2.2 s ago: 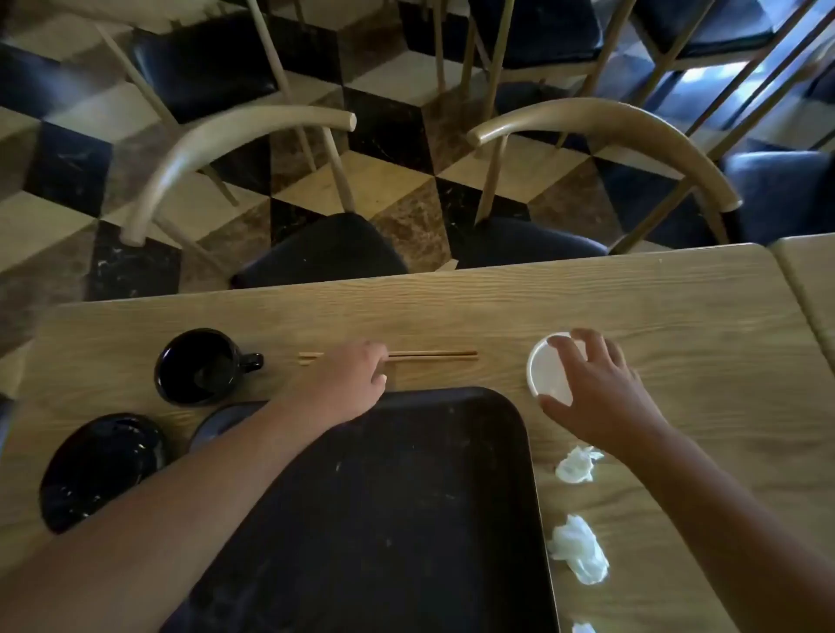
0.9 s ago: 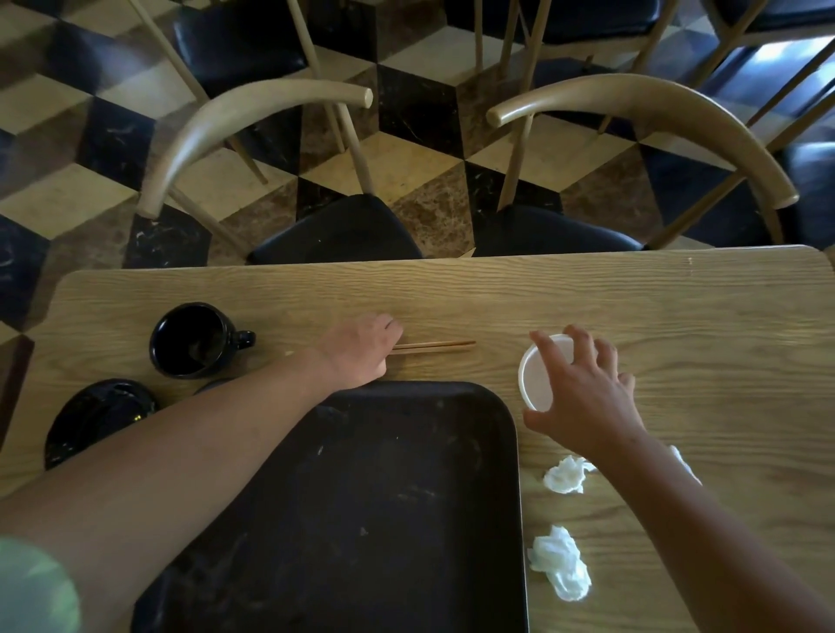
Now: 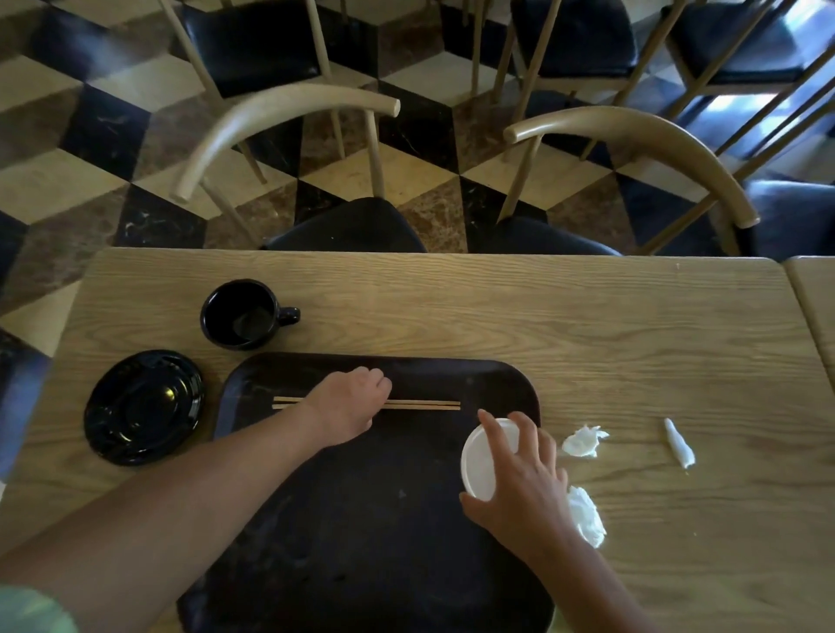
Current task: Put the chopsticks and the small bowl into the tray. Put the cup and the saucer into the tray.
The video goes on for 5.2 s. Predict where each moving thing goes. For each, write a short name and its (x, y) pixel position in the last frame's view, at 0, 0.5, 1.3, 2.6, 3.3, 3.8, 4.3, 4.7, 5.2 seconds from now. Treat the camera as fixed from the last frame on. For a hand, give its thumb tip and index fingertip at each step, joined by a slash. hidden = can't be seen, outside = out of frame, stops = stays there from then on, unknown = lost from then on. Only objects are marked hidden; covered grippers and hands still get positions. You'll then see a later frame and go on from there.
wooden chopsticks: (368, 405) (371, 383) (371, 378) (376, 370) stops
small white bowl: (497, 459) (484, 451) (494, 421) (500, 411) (507, 414) stops
left hand: (370, 409)/(384, 393) (348, 405)/(372, 384) (344, 393)/(362, 381) (356, 398)/(373, 377) (230, 596)/(227, 581) (114, 580)/(121, 576) (68, 482)/(77, 490) (53, 416)/(67, 420) (99, 426)/(98, 422)
right hand: (457, 495)/(483, 404) (447, 485)/(472, 401) (456, 452)/(484, 373) (459, 454)/(488, 373) (429, 576)/(434, 552) (373, 528)/(375, 521) (310, 381)/(295, 391) (286, 307)/(297, 295) (269, 313)/(276, 326)

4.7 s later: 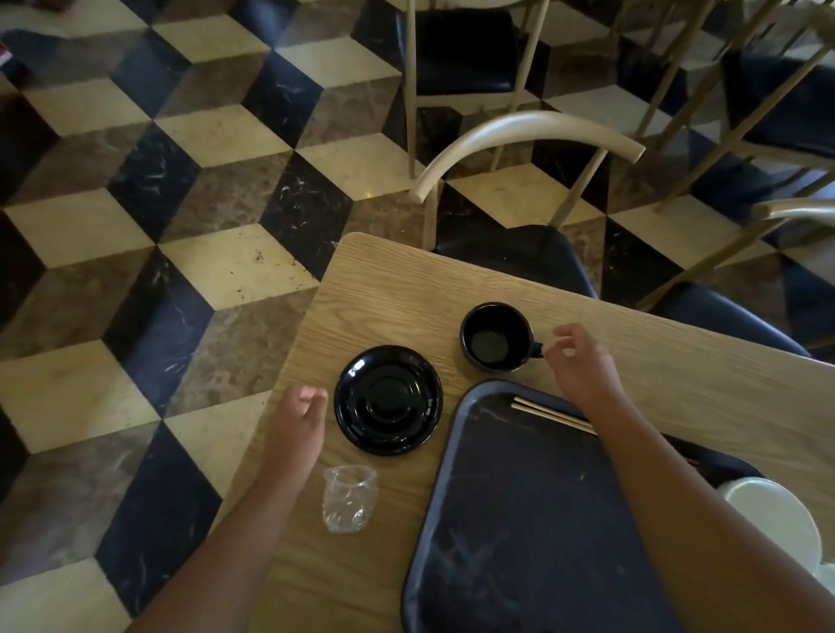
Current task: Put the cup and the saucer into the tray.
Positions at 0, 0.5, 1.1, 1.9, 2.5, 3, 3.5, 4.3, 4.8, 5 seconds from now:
black cup: (496, 338) (497, 338) (506, 351) (636, 470) (651, 525) (616, 530) (566, 491) (538, 471) stops
black saucer: (389, 399) (387, 399) (387, 404) (478, 459) (519, 480) (514, 469) (514, 468) (522, 476) stops
left hand: (325, 389)/(321, 392) (347, 406)/(345, 402) (346, 418)/(343, 411) (433, 491)/(430, 479) (481, 510)/(482, 499) (475, 491)/(472, 489) (480, 485)/(478, 483) (478, 487)/(478, 479) (482, 487)/(480, 486) (475, 489)/(469, 482)
right hand: (547, 344)/(549, 332) (521, 343)/(523, 357) (538, 363)/(543, 392) (675, 491)/(674, 533) (689, 546)/(693, 588) (655, 551)/(661, 588) (603, 508)/(608, 539) (570, 480)/(581, 508) (568, 474)/(569, 487) (569, 475)/(571, 492)

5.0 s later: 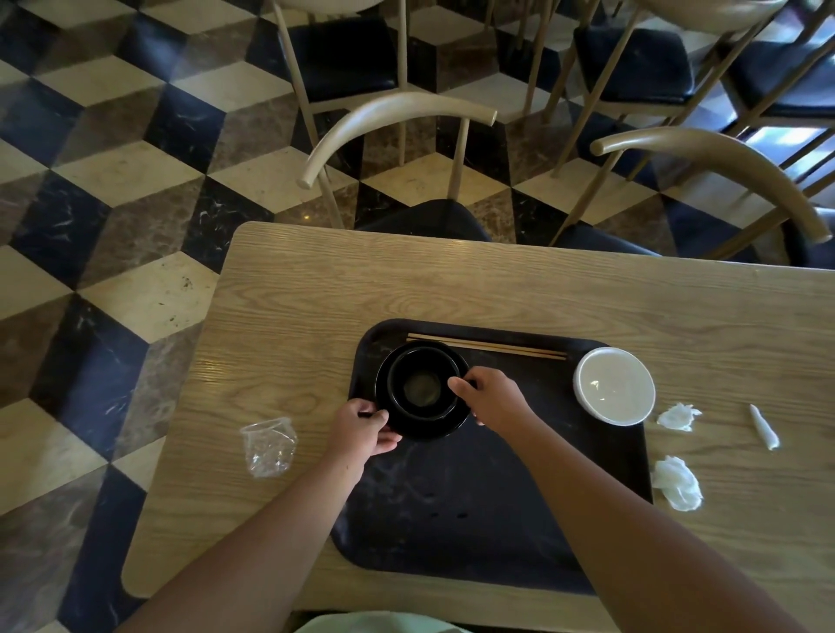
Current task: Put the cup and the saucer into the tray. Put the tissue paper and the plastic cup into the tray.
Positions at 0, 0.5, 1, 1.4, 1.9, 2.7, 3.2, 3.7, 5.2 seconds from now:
clear plastic cup: (269, 446) (269, 446) (269, 446) (269, 446) (274, 451) (302, 451) (364, 462) (371, 459) (377, 469)
small crumpled tissue: (678, 418) (678, 418) (678, 418) (678, 418) (678, 418) (678, 418) (678, 418) (664, 397) (611, 438)
crumpled white tissue: (677, 483) (677, 483) (677, 483) (677, 483) (677, 483) (674, 480) (671, 450) (654, 408) (592, 481)
crumpled white tissue: (694, 562) (694, 562) (694, 562) (694, 562) (677, 554) hidden hidden hidden hidden
left hand: (383, 414)/(379, 412) (378, 428)/(378, 422) (344, 498)/(339, 485) (317, 501)/(286, 473) (310, 467)/(286, 437) (334, 463)/(288, 431) (390, 472)/(353, 434) (395, 465)/(362, 429) (401, 496)/(366, 448)
right hand: (452, 378)/(458, 393) (468, 387)/(480, 386) (614, 504)/(613, 500) (677, 569)/(694, 526) (660, 558)/(676, 519) (679, 509)/(695, 476) (674, 466)/(677, 446) (658, 420)/(660, 393) (597, 510)/(621, 451)

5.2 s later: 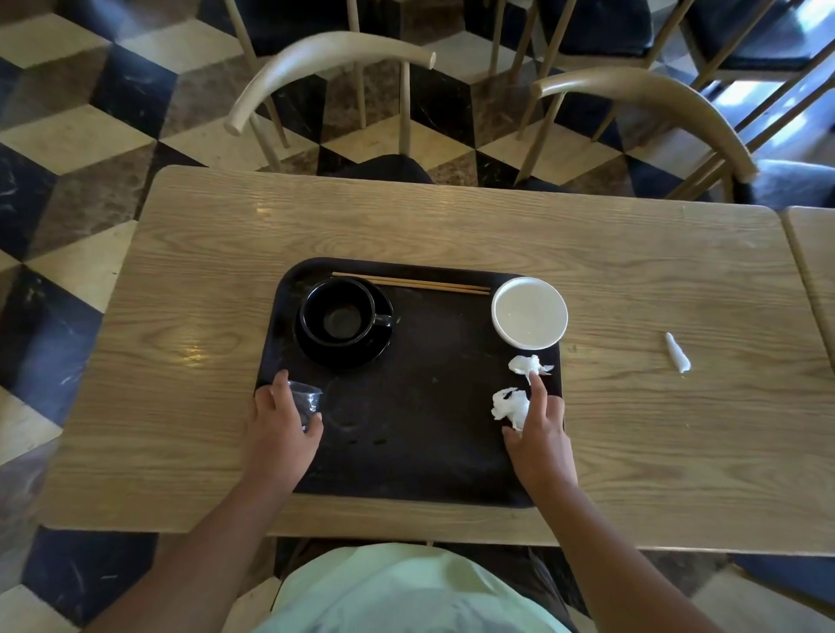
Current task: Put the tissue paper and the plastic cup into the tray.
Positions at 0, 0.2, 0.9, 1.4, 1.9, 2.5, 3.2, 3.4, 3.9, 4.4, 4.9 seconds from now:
clear plastic cup: (301, 405) (301, 406) (300, 417) (296, 424) stops
crumpled white tissue: (510, 407) (513, 407) (513, 407) (506, 406) (511, 411) (680, 308) (623, 444) (638, 523) (685, 331) (649, 515) (694, 380)
crumpled white tissue: hidden (518, 446) (530, 463) (530, 473) stops
left hand: (320, 426)/(284, 381) (320, 426)/(283, 381) (336, 445)/(294, 392) (476, 412)/(467, 363) (501, 411)/(482, 361) (518, 397)/(479, 355) stops
right hand: (510, 431)/(533, 374) (503, 459)/(532, 398) (533, 477)/(547, 434) (516, 420)/(524, 395) (533, 415)/(531, 405) (699, 319)/(694, 303) (655, 449)/(645, 445) (666, 528)/(654, 517) (704, 337)/(697, 328) (665, 522)/(659, 525) (715, 387)/(704, 377)

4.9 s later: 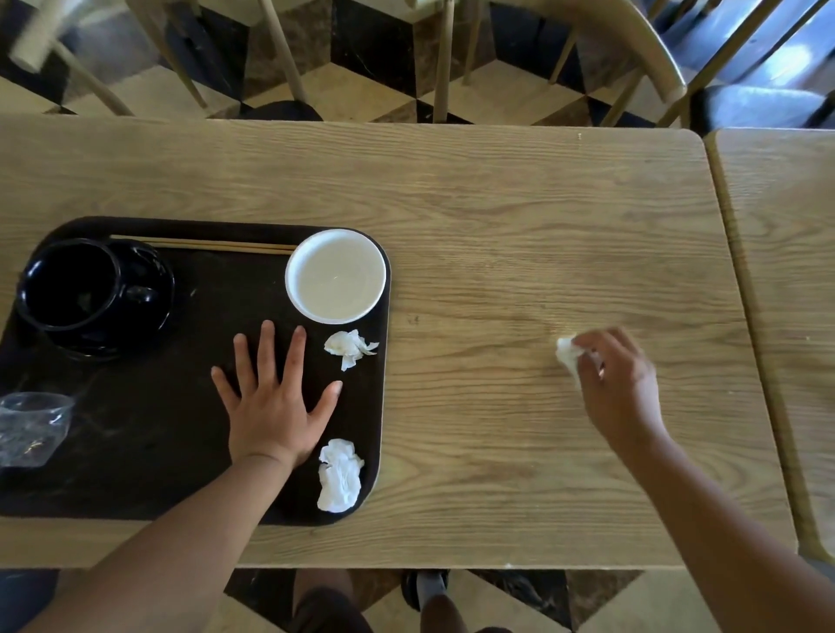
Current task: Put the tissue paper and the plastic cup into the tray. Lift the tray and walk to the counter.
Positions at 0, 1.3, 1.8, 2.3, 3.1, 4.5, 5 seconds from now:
crumpled white tissue: (571, 352) (411, 444) (324, 389) (321, 399) (314, 396) stops
dark serving tray: (190, 367) (190, 367) (190, 367) (190, 367) (190, 367) (150, 355) (19, 336)
left hand: (334, 383)/(297, 333) (304, 414)/(290, 348) (240, 453)/(240, 372) (231, 443)/(226, 358) outside outside outside
right hand: (590, 361)/(576, 349) (432, 447)/(413, 440) (341, 405)/(325, 397) (331, 410)/(319, 399) (364, 400)/(370, 383) (367, 338)/(377, 350) (353, 277)/(371, 312)

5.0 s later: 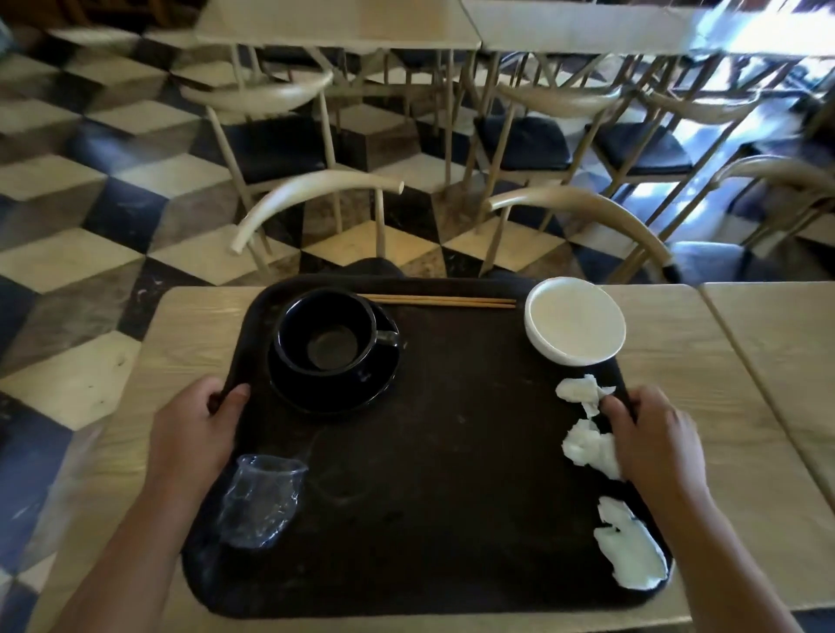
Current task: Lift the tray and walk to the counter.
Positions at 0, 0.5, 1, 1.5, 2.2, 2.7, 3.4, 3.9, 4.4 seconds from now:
dark serving tray: (431, 441) (421, 502) outside outside hidden hidden hidden hidden hidden
left hand: (245, 382)/(238, 409) (160, 484)/(157, 525) outside unknown
right hand: (607, 397)/(622, 415) (614, 396)/(629, 417) (439, 452)/(458, 463) outside/(33, 604) outside outside unknown

